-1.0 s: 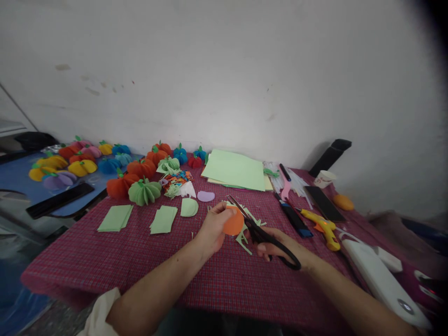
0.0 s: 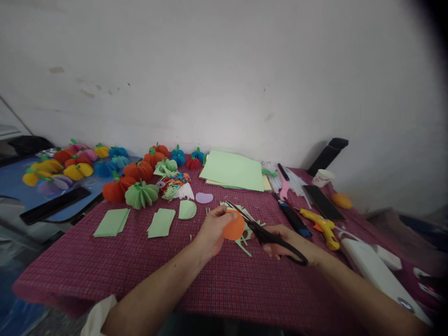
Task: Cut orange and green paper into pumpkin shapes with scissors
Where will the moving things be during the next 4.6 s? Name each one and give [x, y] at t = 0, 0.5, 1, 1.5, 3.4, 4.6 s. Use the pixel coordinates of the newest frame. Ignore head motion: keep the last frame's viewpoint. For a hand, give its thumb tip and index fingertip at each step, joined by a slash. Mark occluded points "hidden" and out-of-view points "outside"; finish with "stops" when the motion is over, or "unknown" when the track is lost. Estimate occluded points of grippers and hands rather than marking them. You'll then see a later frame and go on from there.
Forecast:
black scissors: [258, 231] [265, 231] [266, 230] [269, 229] [255, 222] [272, 219]
orange paper template: [234, 226] [236, 229] [236, 230] [237, 231] [227, 216] [240, 206]
left hand: [238, 215]/[233, 217] [240, 218]/[234, 220] [242, 220]/[236, 221] [243, 222]/[239, 222] [229, 206]/[227, 209] [232, 210]/[231, 201]
right hand: [264, 249]/[252, 240] [270, 247]/[259, 241] [271, 247]/[259, 240] [275, 246]/[266, 241] [257, 214]/[253, 212] [244, 207]/[244, 212]

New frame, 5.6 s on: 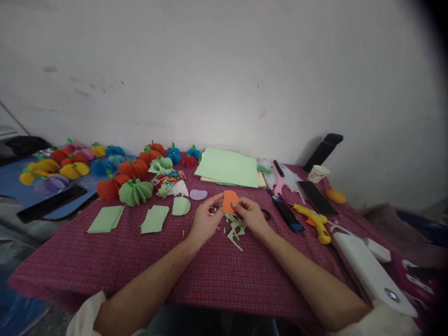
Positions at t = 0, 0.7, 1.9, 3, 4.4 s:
orange paper template: [230, 203] [229, 203] [230, 206] [229, 209] [222, 222]
left hand: [224, 208]/[226, 193] [224, 208]/[225, 194] [224, 203]/[227, 202] [222, 202]/[225, 202] [220, 202]/[218, 209]
right hand: [233, 203]/[233, 208] [232, 205]/[231, 209] [233, 206]/[228, 205] [232, 208]/[227, 209] [225, 217]/[223, 221]

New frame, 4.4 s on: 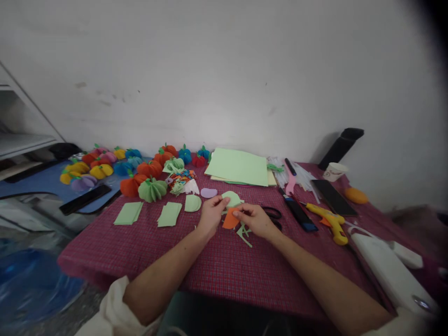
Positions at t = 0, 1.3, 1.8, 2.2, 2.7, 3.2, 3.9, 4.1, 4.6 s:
orange paper template: [232, 218] [232, 225] [230, 223] [220, 248] [221, 247] [223, 236] [235, 215] stops
rounded green paper cutout: [232, 199] [194, 203] stops
folded green paper rectangle: [169, 214] [169, 214] [169, 214] [169, 214] [171, 214] [195, 210] [230, 206] [230, 211] [230, 211]
left hand: [229, 200]/[228, 207] [192, 203]/[185, 194] [185, 205]/[180, 194] [169, 216]/[159, 213] [170, 218]/[164, 212] [189, 211]/[190, 217] [225, 209]/[223, 216] [227, 212]/[225, 220] [228, 213]/[228, 221]
right hand: [234, 214]/[232, 218] [232, 220]/[232, 225] [233, 217]/[232, 222] [224, 243]/[217, 238] [225, 244]/[217, 234] [227, 227]/[225, 232] [239, 207]/[239, 212] stops

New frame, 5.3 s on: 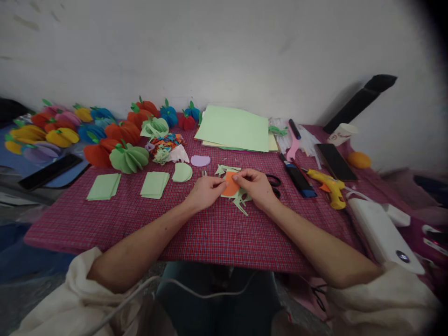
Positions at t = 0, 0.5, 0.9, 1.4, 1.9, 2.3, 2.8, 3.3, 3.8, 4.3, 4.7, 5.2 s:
orange paper template: [231, 184] [232, 187] [234, 189] [233, 190] [234, 189] [234, 195] [227, 178] [225, 180] [224, 188] [219, 177] stops
folded green paper rectangle: [227, 181] [235, 187] [237, 188] [237, 188] [238, 188] [235, 188] [228, 172] [226, 174] [226, 183] [218, 172] stops
left hand: [227, 184]/[218, 194] [227, 185]/[221, 197] [230, 187]/[229, 195] [233, 190]/[228, 198] [232, 190]/[223, 201] [234, 195]/[224, 197] [226, 178]/[225, 178] [226, 177]/[228, 178] [227, 187]/[226, 189] [222, 173]/[222, 176] stops
right hand: [235, 177]/[236, 180] [233, 179]/[237, 166] [234, 181]/[237, 168] [233, 183]/[236, 170] [234, 183]/[236, 170] [231, 189]/[232, 174] [234, 178]/[232, 172] [232, 182]/[230, 185] [229, 189]/[227, 191] [227, 187]/[228, 189] [229, 184]/[232, 190] [228, 185]/[232, 191]

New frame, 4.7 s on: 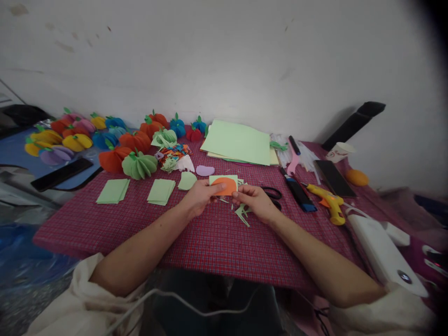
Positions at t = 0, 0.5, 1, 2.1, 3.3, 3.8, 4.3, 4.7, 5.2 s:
black scissors: [270, 195] [270, 195] [270, 195] [270, 195] [257, 193] [256, 193] [263, 187] [237, 178] [211, 182]
orange paper template: [225, 187] [224, 189] [226, 192] [226, 192] [206, 172] [203, 171] [199, 169] [196, 165] [191, 165]
folded green paper rectangle: [224, 182] [223, 185] [224, 187] [224, 188] [204, 168] [201, 167] [198, 166] [192, 162] [187, 161]
left hand: [228, 184]/[228, 187] [229, 184]/[229, 187] [230, 188]/[230, 188] [232, 188]/[232, 188] [210, 169]/[208, 169] [207, 166]/[204, 166] [204, 165]/[200, 164] [198, 161]/[195, 160] [194, 159]/[191, 159]
right hand: [234, 194]/[235, 200] [233, 195]/[236, 201] [240, 186]/[237, 192] [237, 190]/[238, 197] [273, 198]/[266, 190] [268, 202]/[264, 189] [264, 196]/[257, 185] [241, 199]/[235, 182] [219, 198]/[213, 189]

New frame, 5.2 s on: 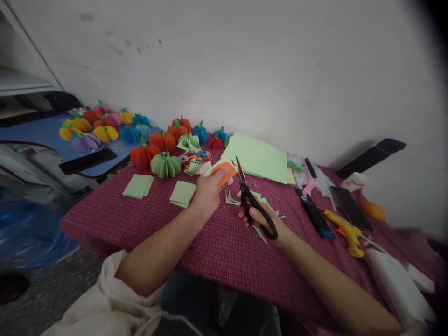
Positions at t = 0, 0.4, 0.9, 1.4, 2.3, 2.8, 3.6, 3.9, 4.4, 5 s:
black scissors: [246, 193] [246, 194] [246, 192] [246, 191] [250, 194] [255, 197] [260, 202] stops
orange paper template: [224, 174] [227, 176] [227, 176] [227, 176] [229, 178] [232, 179] [238, 184] [239, 185] stops
folded green paper rectangle: [221, 169] [223, 170] [224, 171] [224, 171] [225, 172] [228, 173] [233, 177] stops
left hand: [229, 169]/[224, 167] [232, 171]/[229, 171] [234, 172]/[231, 172] [233, 172]/[230, 171] [234, 173]/[232, 172] [237, 175]/[235, 174] [243, 181]/[242, 180] [244, 183]/[243, 182] stops
right hand: [249, 209]/[239, 199] [250, 210]/[240, 200] [250, 209]/[240, 200] [249, 209]/[240, 200] [254, 210]/[244, 202] [259, 214]/[251, 212] [265, 220]/[254, 208] [263, 217]/[251, 206] [262, 216]/[251, 205] [264, 217]/[254, 211]

